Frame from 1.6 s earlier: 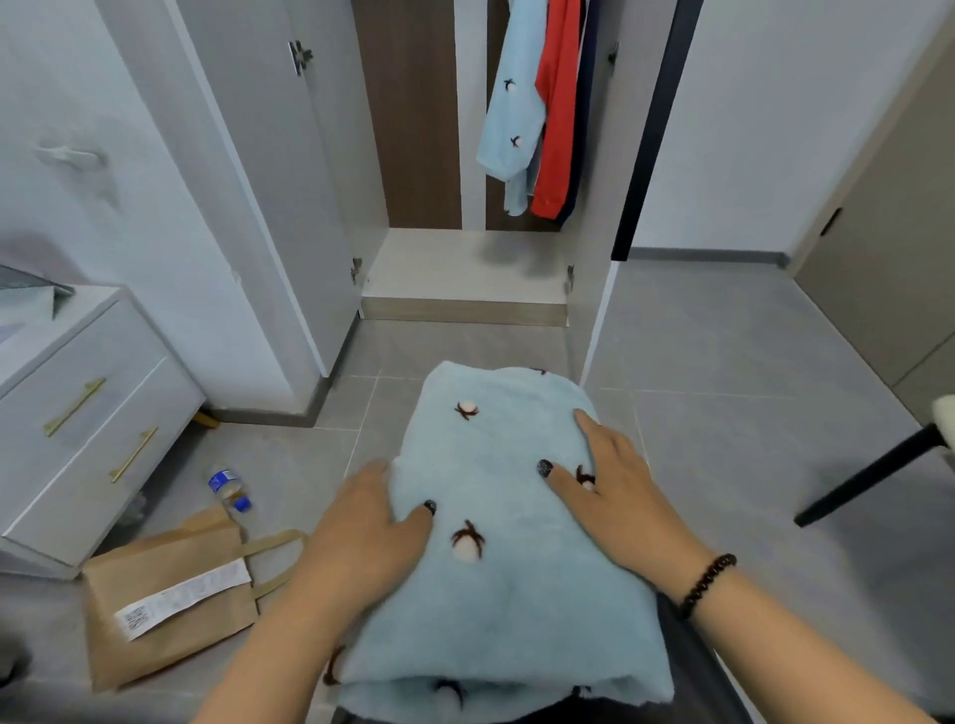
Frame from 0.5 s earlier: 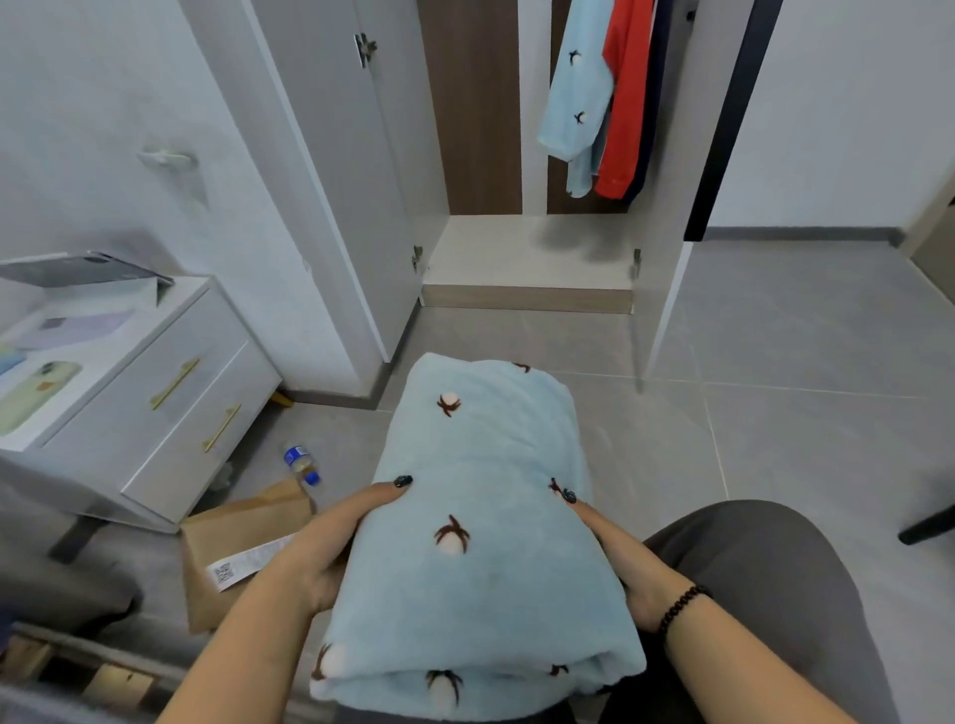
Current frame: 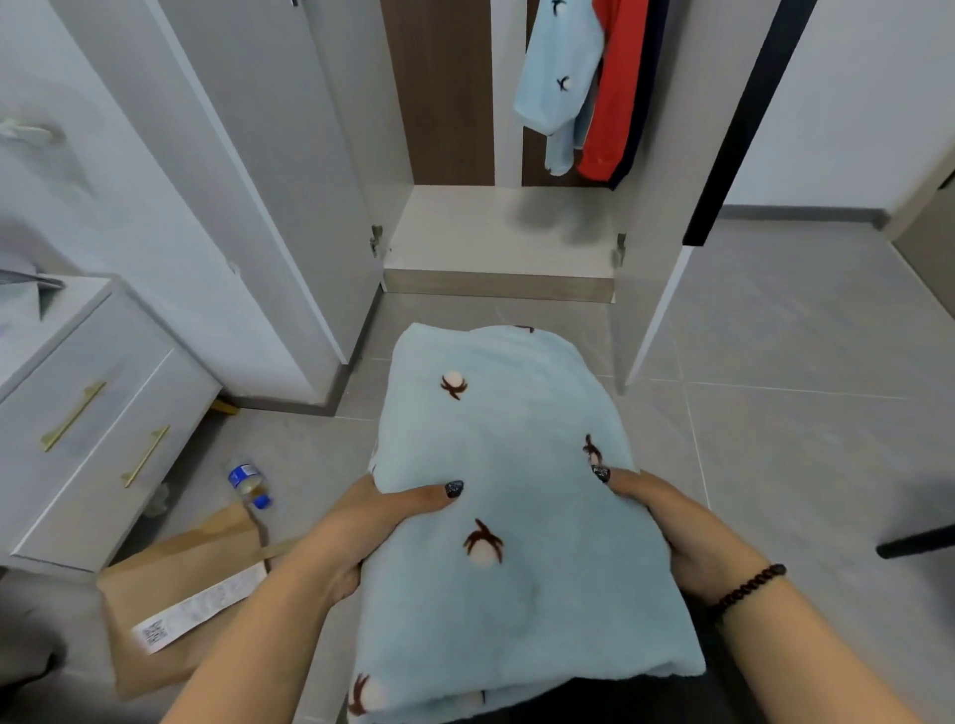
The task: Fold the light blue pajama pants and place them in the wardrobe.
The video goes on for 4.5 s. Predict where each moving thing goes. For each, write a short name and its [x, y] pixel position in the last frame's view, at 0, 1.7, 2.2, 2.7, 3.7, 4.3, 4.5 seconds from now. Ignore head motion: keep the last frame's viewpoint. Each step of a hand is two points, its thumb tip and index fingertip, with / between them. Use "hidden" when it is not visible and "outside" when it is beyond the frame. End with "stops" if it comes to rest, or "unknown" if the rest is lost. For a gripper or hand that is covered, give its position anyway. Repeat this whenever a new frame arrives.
light blue pajama pants: [519, 515] hidden outside outside outside outside outside

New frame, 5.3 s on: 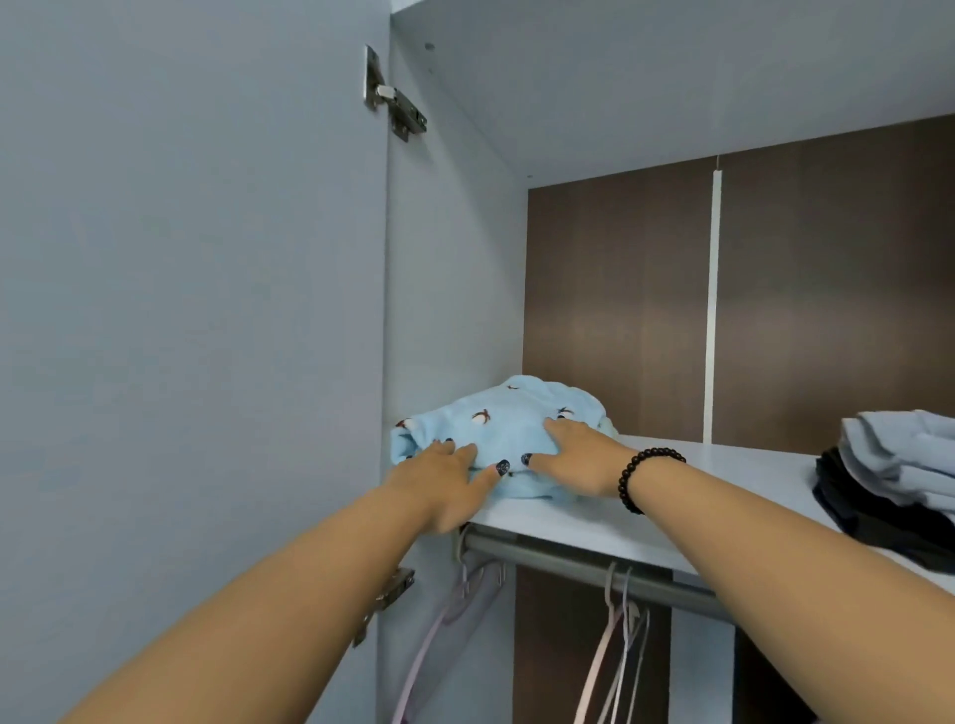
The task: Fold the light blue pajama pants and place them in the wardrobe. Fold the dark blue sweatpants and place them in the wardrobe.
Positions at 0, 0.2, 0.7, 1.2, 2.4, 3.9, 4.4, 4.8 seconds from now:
left hand: [500, 465]/[469, 441] [461, 493]/[432, 468] [265, 681]/[270, 587] unknown
right hand: [523, 455]/[536, 447] [508, 513]/[525, 474] [352, 698]/[408, 604] unknown

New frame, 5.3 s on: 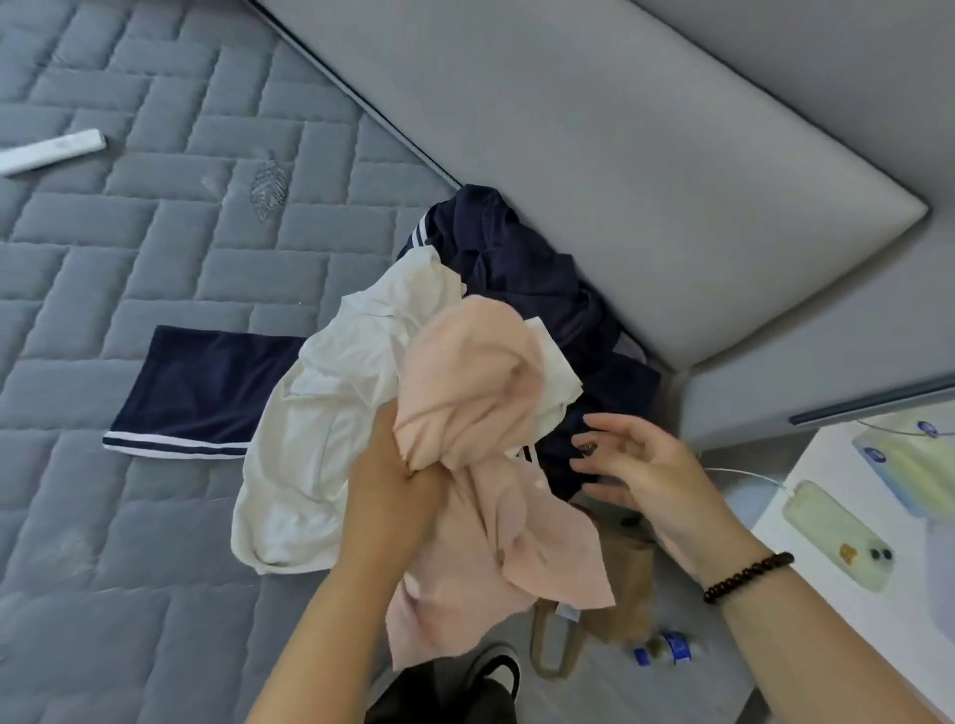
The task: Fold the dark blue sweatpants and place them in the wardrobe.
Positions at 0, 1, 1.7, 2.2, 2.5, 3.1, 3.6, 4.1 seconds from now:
dark blue striped sweatpants: [589, 366] [589, 366] [589, 366] [565, 352] [563, 362] [539, 398] [502, 349] [500, 383]
peach pink garment: [477, 470] [187, 483] [187, 483] [187, 483] [187, 483] [187, 483] [187, 483] hidden
white garment: [328, 418] [371, 369] [288, 375] [307, 397] [304, 357] stops
left hand: [437, 450]/[433, 402] [233, 430]/[202, 380] [285, 351]/[278, 308] [368, 447]/[364, 395] [415, 451]/[419, 391] [520, 397]/[525, 386] [548, 279]/[564, 283] [387, 254]/[562, 206]
right hand: [581, 449]/[580, 416] [418, 366]/[399, 360] [307, 536]/[280, 484] [493, 394]/[520, 350] [543, 401]/[536, 401] [500, 518]/[489, 514] [531, 367]/[564, 293] outside

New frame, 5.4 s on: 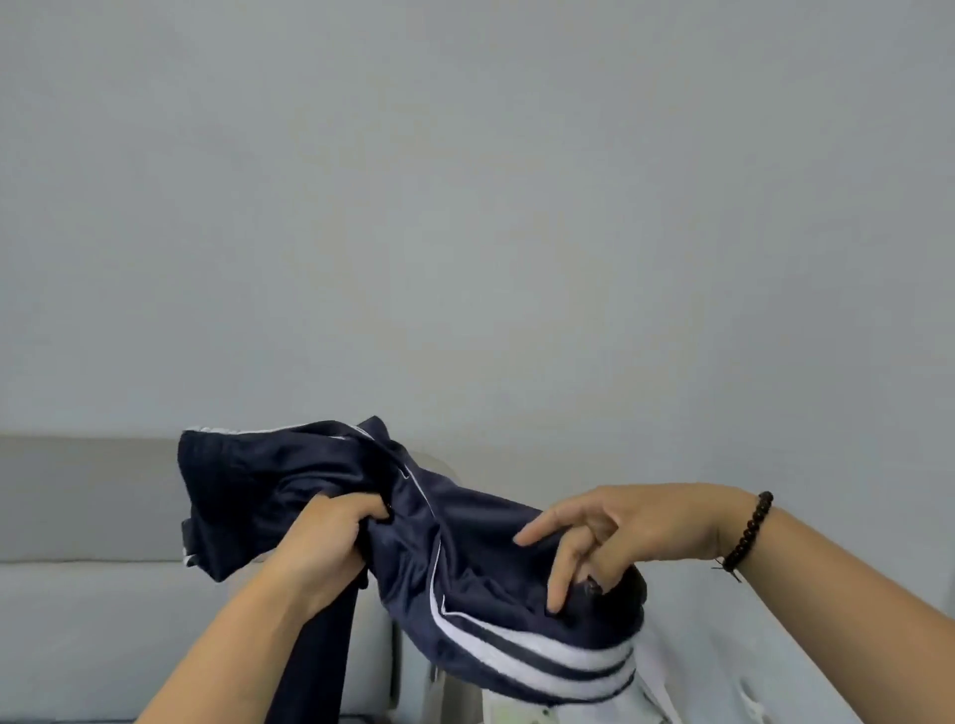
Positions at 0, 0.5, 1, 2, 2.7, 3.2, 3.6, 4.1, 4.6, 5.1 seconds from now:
dark blue striped sweatpants: [418, 560] [752, 697] outside hidden hidden hidden hidden hidden hidden hidden
right hand: [590, 578]/[518, 548] outside/[950, 494] outside unknown

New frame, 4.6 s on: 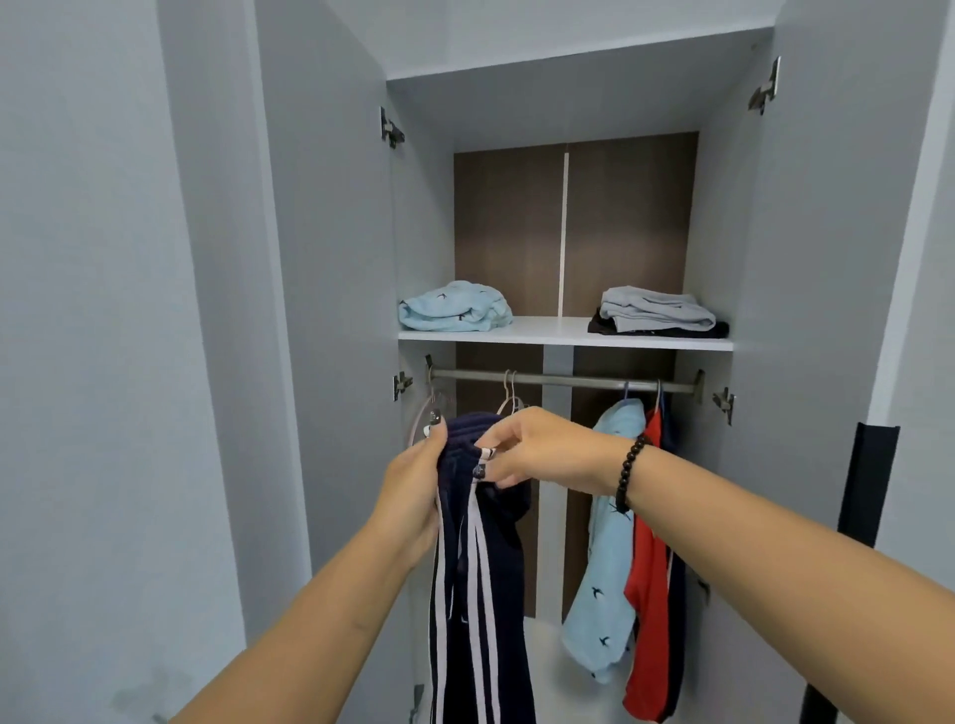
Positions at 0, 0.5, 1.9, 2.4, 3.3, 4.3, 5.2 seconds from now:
dark blue striped sweatpants: [480, 597] [472, 579] [433, 654] outside [378, 655] outside hidden
left hand: [445, 426]/[478, 436] [422, 397]/[472, 408] [413, 507]/[408, 478] [379, 576]/[383, 547] outside/[348, 705] outside unknown
right hand: [478, 467]/[471, 471] [438, 416]/[455, 414] [432, 468]/[448, 453] [337, 515]/[349, 542] [407, 497]/[392, 501] outside outside

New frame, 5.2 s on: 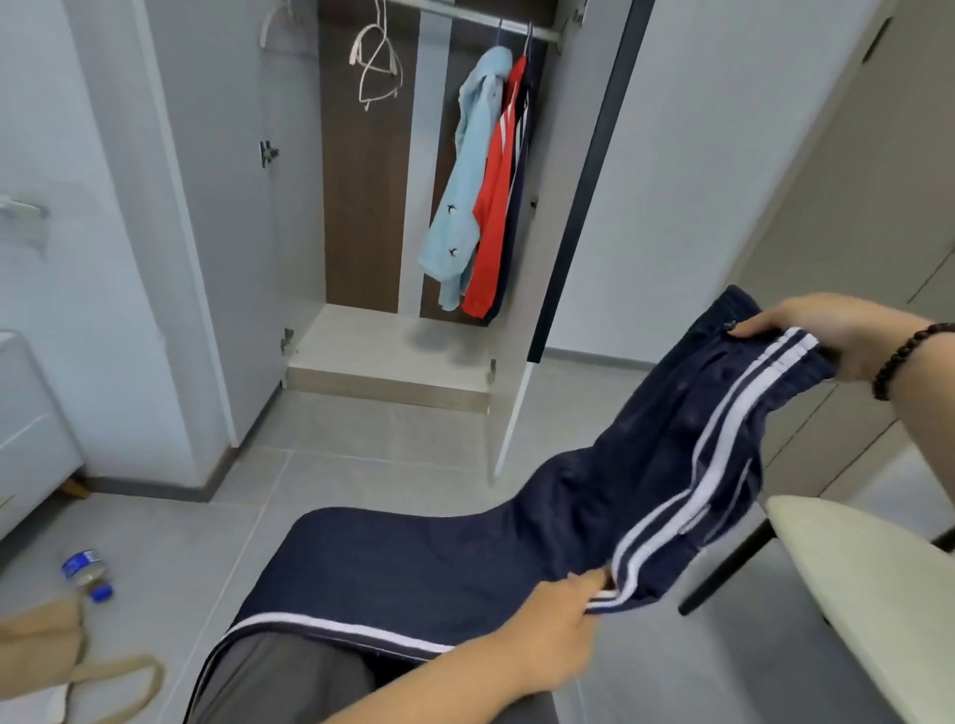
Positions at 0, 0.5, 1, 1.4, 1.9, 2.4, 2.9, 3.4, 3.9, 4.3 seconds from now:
dark blue striped sweatpants: [552, 530] [457, 598] [348, 583] [342, 584] [349, 567] [378, 482] [399, 566] [437, 635] [443, 643] [442, 675]
left hand: [591, 609]/[628, 572] [324, 542]/[341, 510] [240, 600]/[263, 604] [262, 622]/[280, 637] [189, 649]/[194, 639] [278, 361]/[279, 358] [414, 523]/[415, 500] [438, 631]/[433, 592] [426, 643]/[441, 574] [435, 704]/[453, 553]
right hand: [732, 337]/[733, 356] [453, 412]/[468, 409] [278, 504]/[298, 494] [288, 498]/[304, 484] [328, 494]/[335, 491] [448, 367]/[451, 373] [410, 507]/[395, 498] [434, 553]/[426, 569] [440, 578]/[427, 565] [414, 568]/[417, 574]

